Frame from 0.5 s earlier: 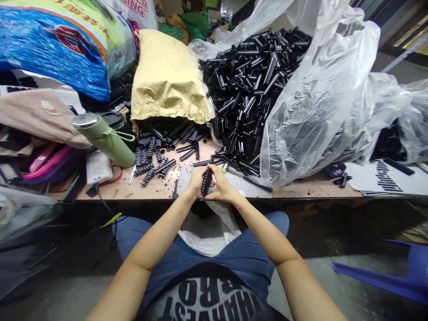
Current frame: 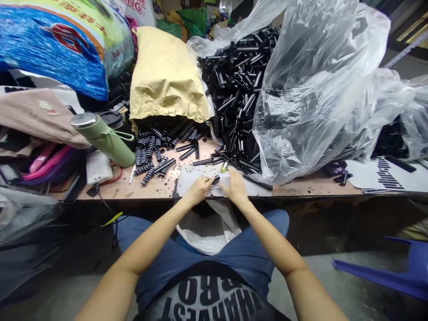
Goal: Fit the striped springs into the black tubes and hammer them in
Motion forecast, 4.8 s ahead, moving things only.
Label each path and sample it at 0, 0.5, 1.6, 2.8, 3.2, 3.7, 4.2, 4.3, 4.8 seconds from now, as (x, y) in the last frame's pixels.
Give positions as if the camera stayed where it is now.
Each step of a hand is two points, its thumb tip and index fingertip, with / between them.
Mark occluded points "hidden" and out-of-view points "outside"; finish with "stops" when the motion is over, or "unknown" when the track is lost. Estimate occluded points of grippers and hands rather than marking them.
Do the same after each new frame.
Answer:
small hammer with yellow-green tip: (246, 177) (237, 182) (230, 182) (241, 184) (241, 184) (241, 184) (241, 184) (238, 180) (232, 180)
black tube: hidden hidden hidden (207, 176) (208, 179) (209, 180) (215, 176) (216, 180) (203, 185)
striped spring: hidden hidden hidden (202, 171) (199, 178) (206, 181) (212, 179) (214, 183) hidden
left hand: (211, 186)/(216, 178) (206, 185)/(213, 179) (220, 149)/(221, 149) (210, 169)/(209, 169) (202, 162)/(208, 164) (210, 161)/(213, 169) (211, 183)/(215, 176) (210, 184)/(215, 177) (221, 192)/(220, 178)
right hand: (223, 183)/(227, 170) (235, 186)/(234, 191) (231, 175)/(233, 176) (207, 186)/(210, 160) (204, 196)/(209, 161) (204, 197)/(210, 164) (220, 187)/(226, 172) (236, 184)/(240, 180) (234, 189)/(232, 193)

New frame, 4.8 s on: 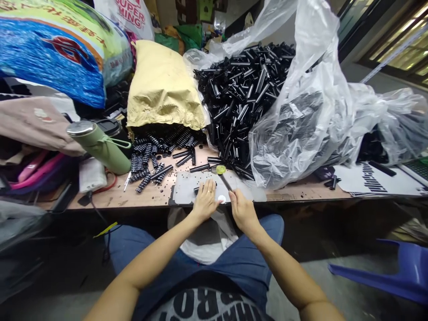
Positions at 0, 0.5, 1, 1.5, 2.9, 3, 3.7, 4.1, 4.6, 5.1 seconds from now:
small hammer with yellow-green tip: (227, 185) (224, 184) (230, 182) (230, 174) (238, 178) stops
black tube: (199, 190) (213, 195) hidden hidden hidden hidden hidden hidden hidden hidden
black tube: hidden hidden hidden hidden (201, 168) (202, 170) (217, 189) (216, 189) (215, 187) (205, 185)
striped spring: hidden hidden hidden hidden hidden hidden hidden hidden (196, 165) (200, 186)
left hand: (216, 197)/(215, 183) (212, 193)/(212, 192) (203, 161)/(205, 159) (188, 124)/(176, 121) (201, 156)/(201, 163) (202, 164)/(200, 168) (203, 155)/(205, 155) (203, 154)/(207, 154) (198, 152)/(202, 151) (203, 165)/(207, 171)
right hand: (229, 194)/(227, 198) (228, 189)/(230, 193) (231, 186)/(234, 187) (229, 175)/(231, 176) (206, 157)/(199, 154) (208, 161)/(203, 156) (211, 199)/(221, 174) (210, 199)/(220, 175) (210, 199)/(219, 170) (203, 196)/(204, 165)

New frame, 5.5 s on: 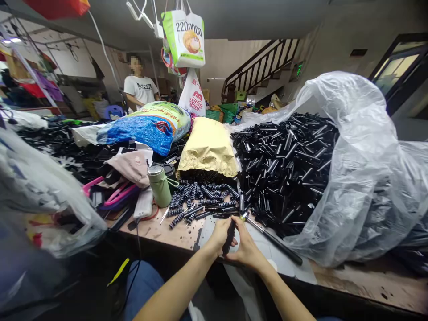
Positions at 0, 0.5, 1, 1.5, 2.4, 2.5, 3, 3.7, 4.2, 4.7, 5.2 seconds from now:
small hammer with yellow-green tip: (271, 238) (266, 235) (261, 238) (261, 244) (260, 237) (263, 239) (278, 253) stops
striped spring: (227, 238) (237, 241) (236, 240) hidden hidden hidden hidden hidden hidden hidden hidden
black tube: hidden hidden hidden hidden hidden hidden (245, 202) (231, 220) (239, 227) (236, 233) (230, 232)
striped spring: hidden hidden hidden hidden hidden hidden (221, 200) (224, 218) (224, 231) (229, 231) (225, 233)
left hand: (232, 214)/(236, 223) (233, 240)/(241, 237) (228, 241)/(236, 235) (238, 251)/(238, 235) (225, 206)/(225, 204) (225, 205)/(226, 203) (226, 205)/(223, 203) (234, 224)/(232, 223) (231, 218)/(232, 217) (234, 211)/(238, 214) (231, 210)/(235, 220)
right hand: (229, 251)/(232, 216) (259, 236)/(261, 230) (266, 249)/(269, 259) (266, 263)/(267, 269) (258, 234)/(261, 233) (247, 218)/(249, 218) (243, 202)/(242, 203) (231, 233)/(236, 209) (234, 241)/(241, 211) (229, 250)/(241, 211) (223, 250)/(232, 212)

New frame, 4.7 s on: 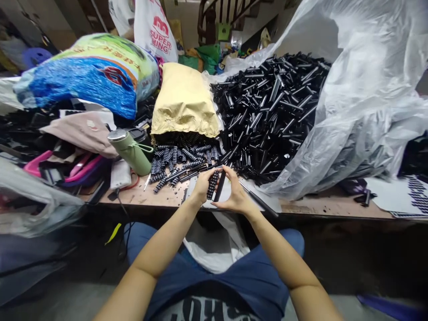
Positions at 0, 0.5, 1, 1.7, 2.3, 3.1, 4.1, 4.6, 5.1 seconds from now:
small hammer with yellow-green tip: (257, 199) (257, 199) (257, 199) (247, 189) (246, 186) (239, 204) (246, 191) (253, 192) (262, 192)
black tube: (219, 186) (214, 186) (223, 190) (224, 192) (223, 190) (221, 191) (218, 248) hidden hidden
striped spring: (212, 185) (209, 188) (216, 191) (223, 195) (221, 193) (219, 194) (219, 252) hidden hidden
black tube: hidden hidden hidden hidden hidden hidden hidden (219, 169) (223, 189)
left hand: (217, 167)/(221, 170) (215, 167)/(219, 175) (220, 193)/(223, 181) (217, 199)/(225, 188) (217, 197)/(223, 189) (217, 199)/(222, 190) (214, 184)/(213, 181) (218, 170)/(217, 174) (191, 154)/(193, 152)
right hand: (213, 201)/(223, 167) (208, 202)/(215, 168) (222, 193)/(223, 178) (253, 193)/(256, 193) (253, 194)/(256, 198) (244, 212)/(247, 217) (249, 195)/(253, 194) (227, 179)/(229, 166) (220, 200)/(221, 175)

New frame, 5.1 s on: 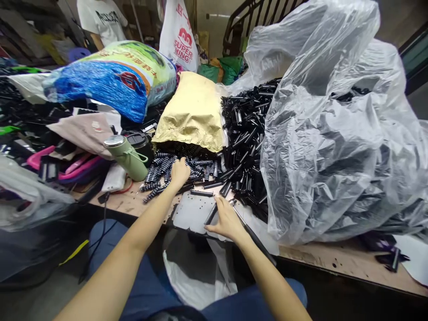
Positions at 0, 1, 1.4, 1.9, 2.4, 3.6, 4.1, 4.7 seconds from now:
small hammer with yellow-green tip: (251, 234) (251, 234) (251, 234) (251, 234) (251, 234) (239, 222) (228, 235) (210, 232)
black tube: (212, 214) (233, 220) (211, 213) (201, 212) (203, 210) (212, 214) stops
striped spring: hidden (186, 186) (198, 206) (196, 212) (198, 211) (209, 217) (210, 216) hidden
left hand: (187, 168)/(190, 165) (189, 171)/(193, 171) (204, 190)/(212, 189) (206, 192)/(210, 195) (209, 190)/(211, 198) (206, 220)/(210, 213) (203, 219)/(211, 213) (215, 228)/(214, 211)
right hand: (207, 227)/(214, 197) (229, 234)/(234, 208) (202, 231)/(219, 193) (196, 229)/(206, 190) (195, 225)/(207, 191) (241, 226)/(251, 227) (233, 249)/(233, 254) (215, 248)/(216, 252)

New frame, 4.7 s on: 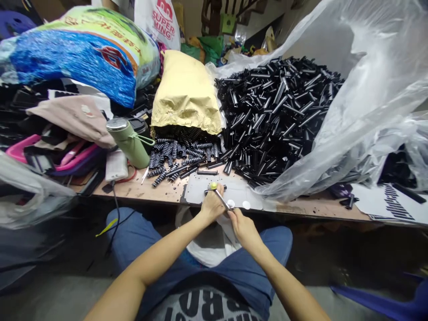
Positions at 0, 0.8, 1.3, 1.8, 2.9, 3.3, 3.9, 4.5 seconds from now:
small hammer with yellow-green tip: (224, 202) (241, 188) (253, 200) stops
black tube: hidden hidden hidden (225, 178) (220, 191) (224, 188) (225, 194) (221, 189)
striped spring: hidden hidden hidden hidden (187, 157) (209, 169) (215, 180) (216, 189)
left hand: (226, 200)/(223, 187) (208, 174)/(208, 176) (210, 170)/(210, 173) (225, 183)/(222, 185) (192, 152)/(190, 144) (210, 168)/(212, 165) (217, 182)/(218, 176) (223, 175)/(219, 173)
right hand: (231, 212)/(231, 216) (236, 187)/(237, 186) (230, 185)/(230, 183) (221, 193)/(228, 169) (214, 204)/(223, 179) (219, 201)/(225, 175) (219, 207)/(226, 178) (212, 204)/(222, 171)

